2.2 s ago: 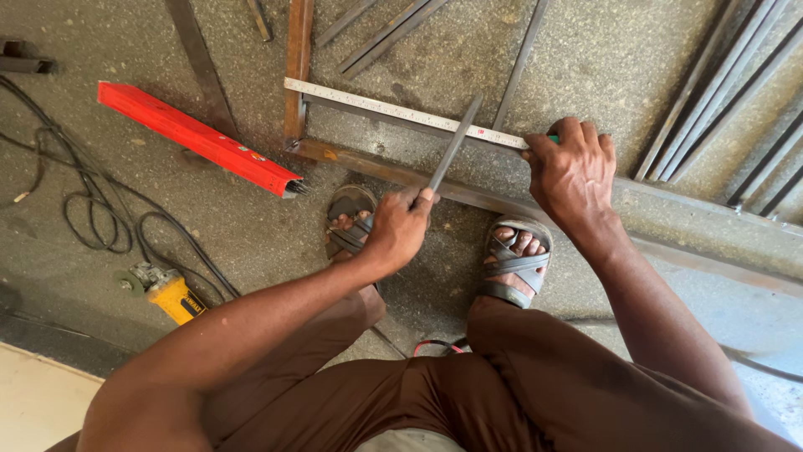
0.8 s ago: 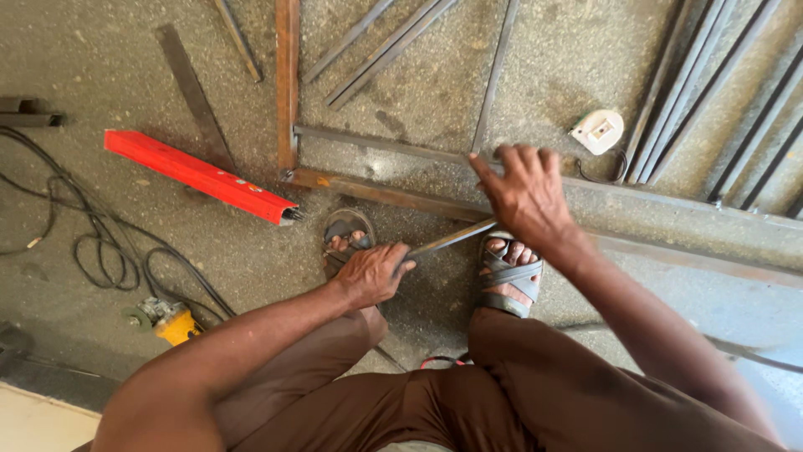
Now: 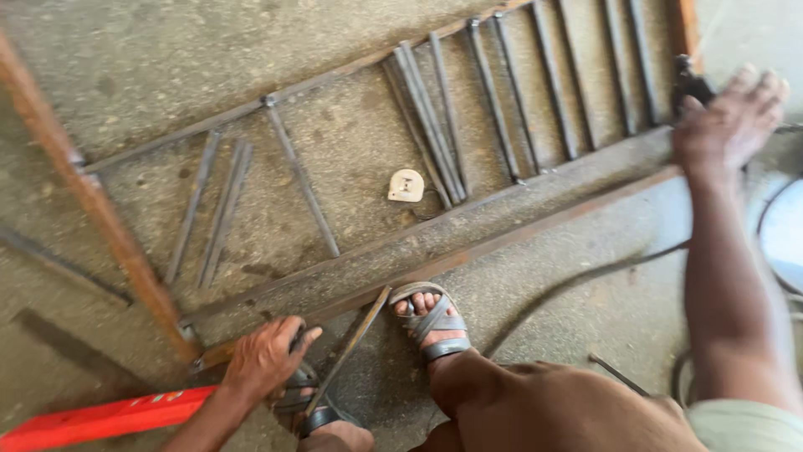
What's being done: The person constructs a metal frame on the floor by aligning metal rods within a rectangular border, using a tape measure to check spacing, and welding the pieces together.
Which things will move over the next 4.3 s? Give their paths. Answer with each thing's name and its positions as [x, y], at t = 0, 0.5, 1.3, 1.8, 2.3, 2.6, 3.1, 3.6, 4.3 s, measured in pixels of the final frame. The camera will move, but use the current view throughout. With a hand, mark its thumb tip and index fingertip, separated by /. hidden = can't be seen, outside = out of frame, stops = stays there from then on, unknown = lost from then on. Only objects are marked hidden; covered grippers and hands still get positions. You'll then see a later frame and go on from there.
welding electrode holder with electrode: [690, 88] [647, 166] [558, 327] [544, 330] [542, 332] [544, 329] [541, 329] [532, 330] [534, 327]
left hand: [316, 336]/[298, 331] [244, 236]/[220, 241] [322, 142]/[299, 144] [321, 144]/[303, 139] stops
right hand: [692, 105]/[755, 74] [600, 182]/[640, 139] [544, 351]/[552, 277] [539, 355]/[536, 283] [540, 358]/[532, 286] [545, 355]/[532, 281] [543, 359]/[531, 285] [535, 364]/[521, 286] [539, 361]/[521, 288]

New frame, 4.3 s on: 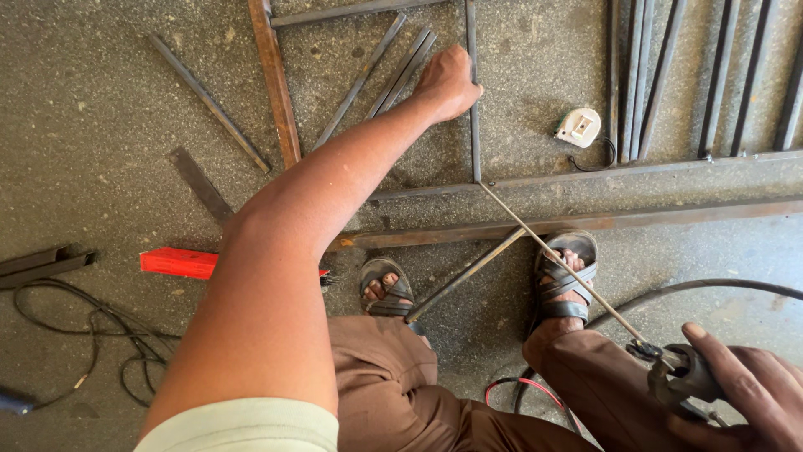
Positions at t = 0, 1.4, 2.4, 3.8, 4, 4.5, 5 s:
welding electrode holder with electrode: [688, 374] [697, 377] [710, 373] [681, 405] [678, 401] [674, 397] [675, 393]
right hand: [674, 411]/[690, 326] [678, 414]/[703, 326] [679, 413]/[708, 322] [674, 429]/[686, 360] [664, 418]/[679, 353] [661, 423]/[676, 353] [666, 418]/[682, 347]

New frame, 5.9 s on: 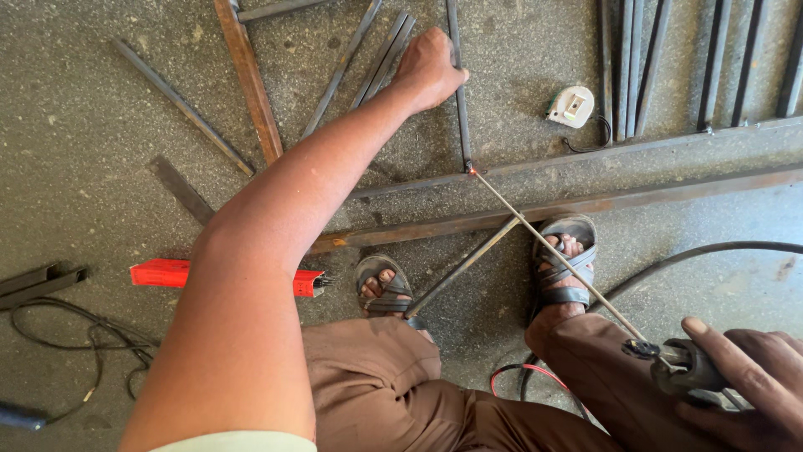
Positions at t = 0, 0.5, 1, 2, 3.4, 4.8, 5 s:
short square steel rod: [463, 266] [463, 266] [463, 266] [463, 266] [463, 266] [515, 105] [521, 99]
welding electrode holder with electrode: [689, 367] [685, 371] [692, 383] outside [782, 274] stops
left hand: [464, 79]/[447, 67] [466, 80]/[447, 67] [460, 80]/[441, 61] [470, 82]/[451, 78] [439, 98]/[419, 92] [532, 130]/[516, 140] [534, 125]/[522, 132]
right hand: [686, 407]/[694, 322] [685, 407]/[692, 324] [687, 415]/[694, 337] [800, 293]/outside [701, 243]/[749, 234] [516, 177]/[537, 145] [524, 182]/[542, 145]

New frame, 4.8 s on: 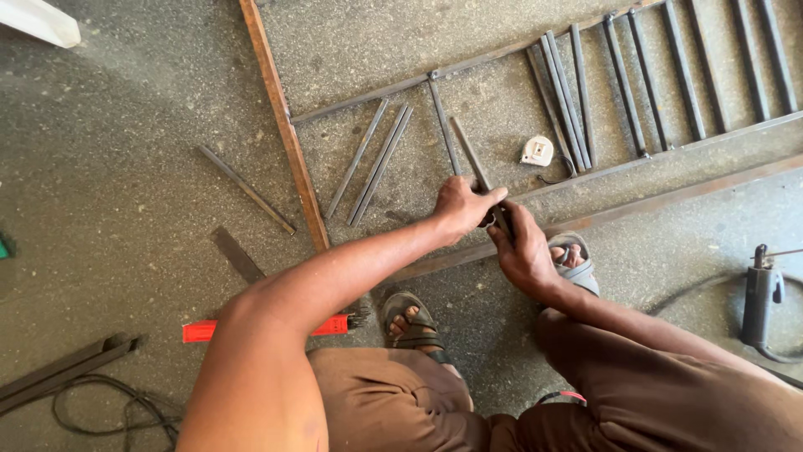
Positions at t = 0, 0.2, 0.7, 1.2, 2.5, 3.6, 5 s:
white tape measure: [537, 152] [537, 152] [567, 139] [557, 142] [538, 150] [534, 151] [531, 154]
short square steel rod: [481, 178] [485, 174] [479, 153] [478, 148] [470, 150] stops
left hand: [498, 194]/[488, 204] [499, 191]/[491, 198] [492, 161]/[479, 170] [492, 157]/[475, 165] [476, 163]/[466, 166] stops
right hand: [492, 228]/[502, 202] [499, 231]/[507, 202] [568, 162]/[569, 148] [544, 163]/[547, 137] [530, 174]/[531, 140] [528, 175]/[529, 141] [523, 175]/[527, 144]

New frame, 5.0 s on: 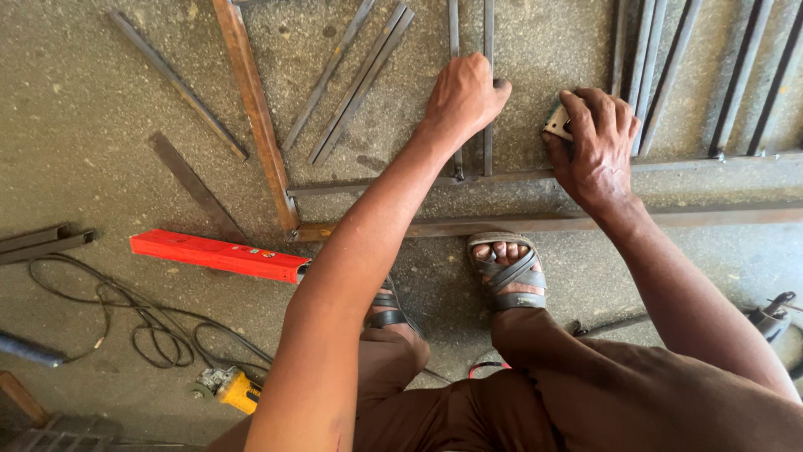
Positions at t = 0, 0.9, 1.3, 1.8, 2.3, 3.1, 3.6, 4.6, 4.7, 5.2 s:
white tape measure: [562, 122] [566, 122] [569, 123] [649, 295] [702, 70] outside outside outside stops
left hand: [502, 83]/[483, 94] [505, 84]/[485, 102] [509, 83]/[488, 101] [507, 79]/[488, 102] [507, 76]/[486, 100] [518, 81]/[491, 103] stops
right hand: [546, 138]/[568, 97] [550, 139]/[568, 93] [546, 139]/[574, 90] [709, 312]/[629, 274] unknown

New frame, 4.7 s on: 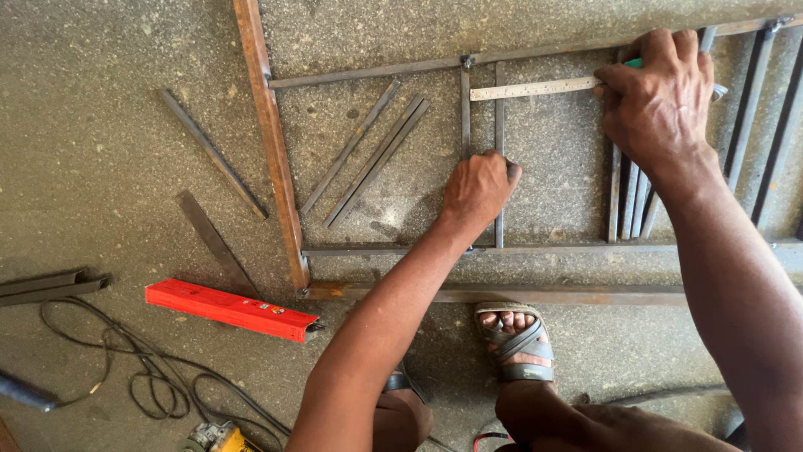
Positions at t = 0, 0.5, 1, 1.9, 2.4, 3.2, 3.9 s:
white tape measure: [632, 74] [632, 75] [632, 74] [634, 74] [633, 75] [700, 181] hidden
right hand: [605, 87]/[604, 83] [607, 87]/[607, 83] [606, 89]/[607, 83] [609, 89]/[609, 84] [609, 89]/[610, 83] [658, 189]/[666, 179] [518, 274]/[534, 269]

